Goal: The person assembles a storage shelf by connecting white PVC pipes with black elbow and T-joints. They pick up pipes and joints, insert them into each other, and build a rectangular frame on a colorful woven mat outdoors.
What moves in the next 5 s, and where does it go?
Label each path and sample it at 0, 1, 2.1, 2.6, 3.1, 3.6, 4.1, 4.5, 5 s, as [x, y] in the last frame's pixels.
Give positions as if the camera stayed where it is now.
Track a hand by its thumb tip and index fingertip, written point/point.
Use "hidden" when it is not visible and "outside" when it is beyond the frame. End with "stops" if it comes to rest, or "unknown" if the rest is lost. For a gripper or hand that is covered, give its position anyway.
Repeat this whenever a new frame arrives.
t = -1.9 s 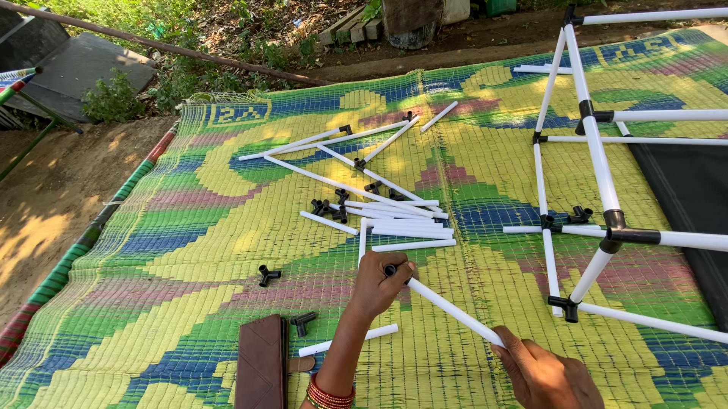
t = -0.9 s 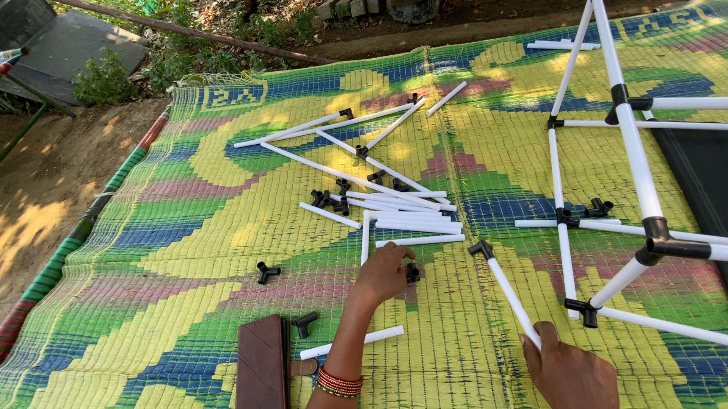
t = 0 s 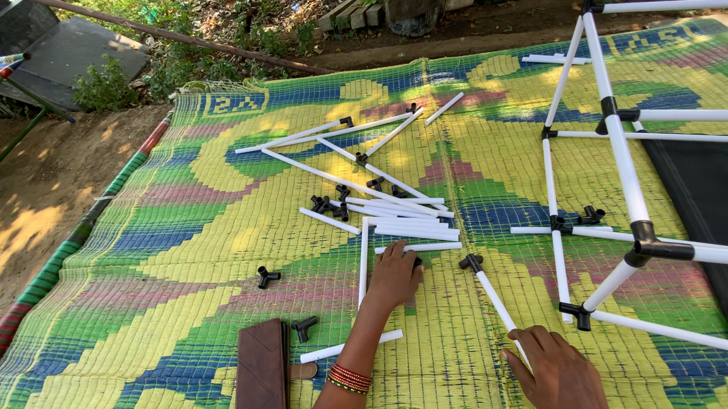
long white pipe: [511, 327] [515, 327] [515, 327] [515, 327] [523, 336] [523, 329] [536, 319] [543, 314] [535, 313]
black corner connector: [471, 262] [479, 264] [479, 264] [479, 264] [486, 268] [462, 244] [480, 240] [488, 238] [490, 234]
black three-way connector: [416, 262] [479, 337] [453, 309] [464, 292] [436, 281] [422, 274] [420, 306] [409, 309] [409, 309]
short white pipe: [419, 247] [501, 352] [487, 340] [499, 339] [491, 389] [491, 389] [491, 389] [490, 384] [436, 270]
left hand: [423, 265]/[415, 254] [489, 362]/[484, 352] [459, 268]/[471, 298] [433, 251]/[464, 273] [404, 236]/[423, 262] [390, 233]/[427, 239] [437, 299]/[427, 277] [483, 392]/[489, 363] [426, 269]/[432, 250]
right hand: [509, 354]/[513, 334] [499, 355]/[502, 328] [500, 358]/[500, 334] [504, 353]/[509, 336] [498, 370]/[502, 356] [527, 341]/[518, 340] [537, 335]/[534, 333] [551, 330]/[540, 328] [540, 326]/[528, 325]

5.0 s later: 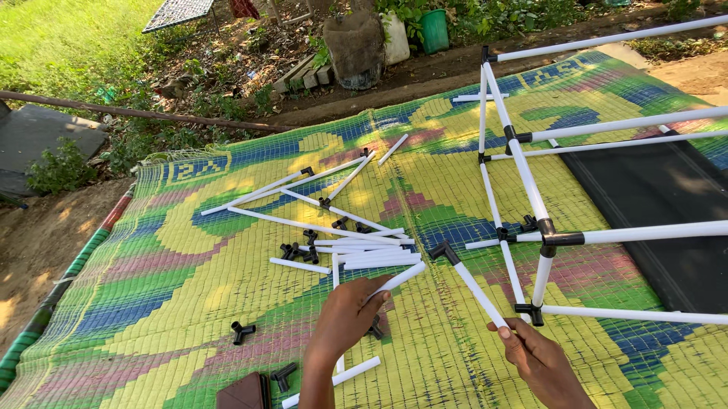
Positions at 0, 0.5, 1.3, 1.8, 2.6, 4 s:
long white pipe: [495, 317] [489, 320] [492, 337] [541, 387] outside outside
black corner connector: [444, 251] [442, 256] [445, 258] [475, 288] [475, 326] [484, 343]
short white pipe: [384, 289] [390, 283] [403, 282] [439, 305] [434, 326] [444, 334]
left hand: [388, 292]/[391, 274] [393, 290]/[395, 274] [406, 286]/[400, 270] [422, 313]/[419, 302] [444, 337]/[449, 319] [473, 349]/[468, 347]
right hand: [502, 329]/[494, 330] [493, 335]/[493, 341] [484, 341]/[480, 346] [501, 321]/[502, 297] [472, 310]/[458, 322] [464, 320]/[461, 335]

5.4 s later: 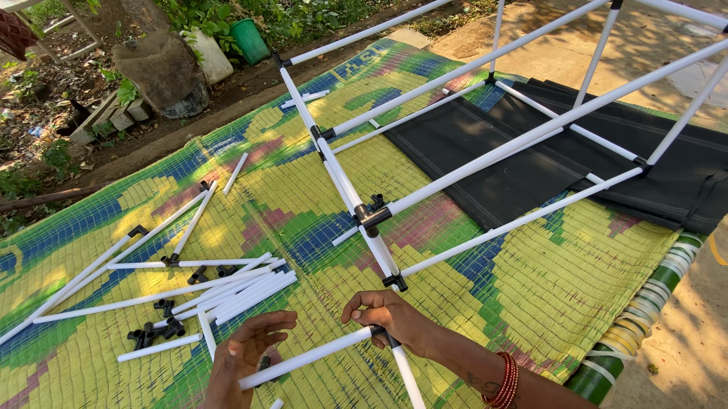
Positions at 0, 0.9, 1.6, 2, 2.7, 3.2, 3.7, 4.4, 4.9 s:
long white pipe: [414, 393] [420, 406] [422, 403] [427, 403] outside [300, 359] [310, 368] [317, 363] [311, 359]
black corner connector: [383, 333] [384, 340] [387, 346] [391, 346] [372, 325] [372, 314] [372, 334] hidden hidden
short white pipe: [306, 357] [319, 362] [322, 366] [326, 367] [329, 265] [343, 263] [348, 290] [357, 270] [357, 274]
left hand: [235, 335]/[282, 317] [261, 336]/[302, 328] [274, 343]/[306, 331] [289, 345]/[312, 333] [263, 355]/[268, 328] [257, 396]/[266, 375] [255, 399]/[264, 383] [250, 373]/[237, 367] [268, 367]/[269, 346]
right hand: [353, 313]/[350, 323] [353, 313]/[352, 339] [354, 322]/[353, 349] [358, 323]/[361, 349] [356, 289]/[348, 302] [361, 297]/[356, 292] [355, 354]/[323, 345] [367, 333]/[342, 324] [364, 332]/[342, 323]

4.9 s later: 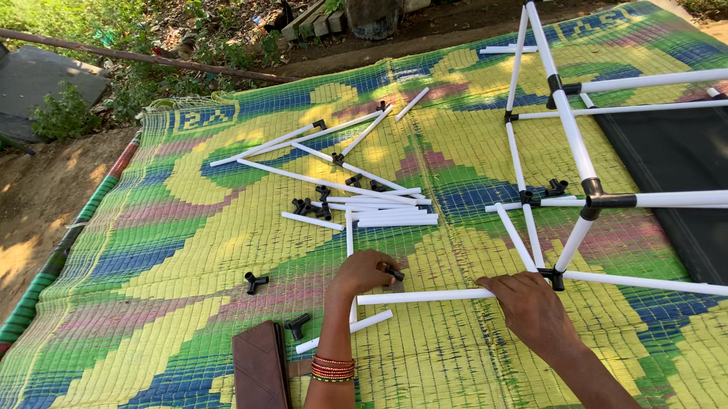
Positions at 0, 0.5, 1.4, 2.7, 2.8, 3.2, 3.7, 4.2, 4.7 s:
long white pipe: [438, 295] [440, 279] [432, 277] [448, 262] [464, 270] [483, 272] [479, 259] [472, 262] [434, 383]
black three-way connector: [392, 273] [364, 236] [338, 244] [369, 250] [394, 259] [477, 295] [476, 296] [395, 250] [361, 251]
short white pipe: [518, 242] [522, 250] [528, 266] [509, 269] [488, 272] [477, 280] [463, 291] [484, 297] [641, 337]
left hand: [392, 283]/[397, 267] [374, 245]/[374, 233] [336, 224]/[350, 230] [335, 215]/[369, 237] [364, 218]/[397, 249] [453, 252]/[485, 289] [456, 253]/[482, 280] [370, 214]/[399, 242] [356, 217]/[363, 242]
right hand: [500, 299]/[481, 280] [498, 292]/[486, 270] [477, 300]/[472, 277] [483, 294]/[491, 282] [484, 295]/[493, 285] [484, 310]/[481, 295] [493, 308]/[482, 294] [506, 307]/[501, 310] [519, 353]/[521, 334]

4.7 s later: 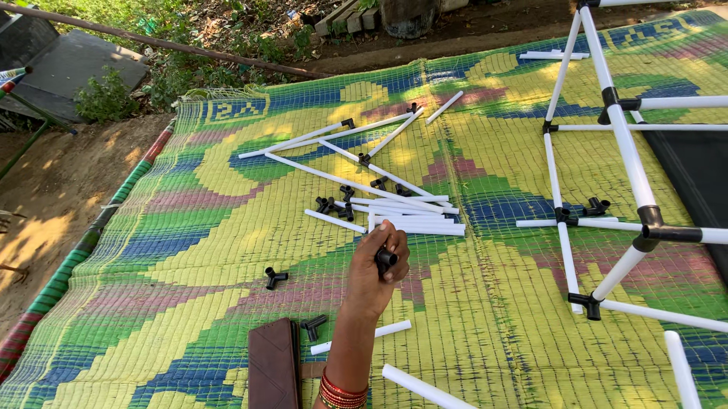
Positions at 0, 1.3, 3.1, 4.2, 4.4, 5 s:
long white pipe: [449, 401] [528, 338] [520, 347] outside outside outside
black three-way connector: [384, 260] [442, 280] [469, 258] [429, 367] [432, 366] [453, 384]
short white pipe: [685, 378] [715, 353] [673, 390] [684, 408] [676, 399] [685, 395]
short white pipe: [424, 231] [424, 231] [424, 231] [424, 231] [423, 231] [444, 213]
long white pipe: [371, 266] [371, 266] [371, 266] [387, 279] [399, 278] [399, 265]
short white pipe: [361, 337] [361, 337] [361, 337] [362, 350] [360, 342] [359, 310]
black three-way connector: [313, 326] [313, 326] [313, 326] [313, 326] [311, 328] [306, 301]
left hand: [382, 224]/[387, 251] [448, 247]/[442, 276] outside/[409, 390] [389, 283]/[365, 291] [421, 242]/[406, 232] [432, 228]/[425, 224]
right hand: [544, 380]/[546, 360] [575, 388]/[572, 348] [610, 331]/[613, 329] outside outside outside

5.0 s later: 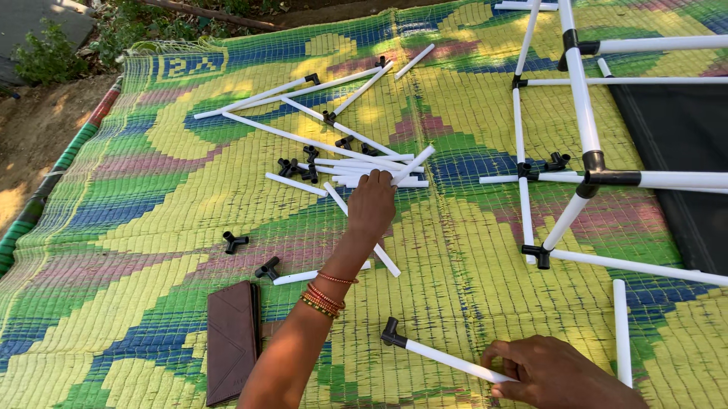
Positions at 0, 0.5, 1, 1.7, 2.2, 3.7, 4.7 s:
long white pipe: [491, 376] [502, 374] [507, 380] [557, 381] [590, 378] [544, 405] [545, 381]
black corner connector: hidden outside outside [675, 368] [684, 345] [654, 363] [649, 348]
black three-way connector: [392, 334] [401, 328] [393, 331] [432, 376] [473, 401] hidden hidden
short white pipe: [622, 335] [624, 330] [620, 332] [635, 292] [626, 276] [601, 291] [596, 279]
short white pipe: [404, 173] [396, 251] [397, 267] [429, 298] [443, 314] [410, 337] [408, 336]
long white pipe: [362, 228] [377, 212] [382, 205] stops
left hand: [395, 190]/[387, 186] [398, 253]/[394, 241] [400, 268]/[393, 256] [436, 300]/[431, 287] [450, 307]/[451, 307] [414, 259]/[423, 280] [411, 259]/[413, 276]
right hand: [496, 390]/[494, 369] [453, 370]/[446, 348] [458, 375]/[448, 349] [427, 395]/[439, 348] [438, 405]/[464, 354] outside [414, 397]/[413, 378]

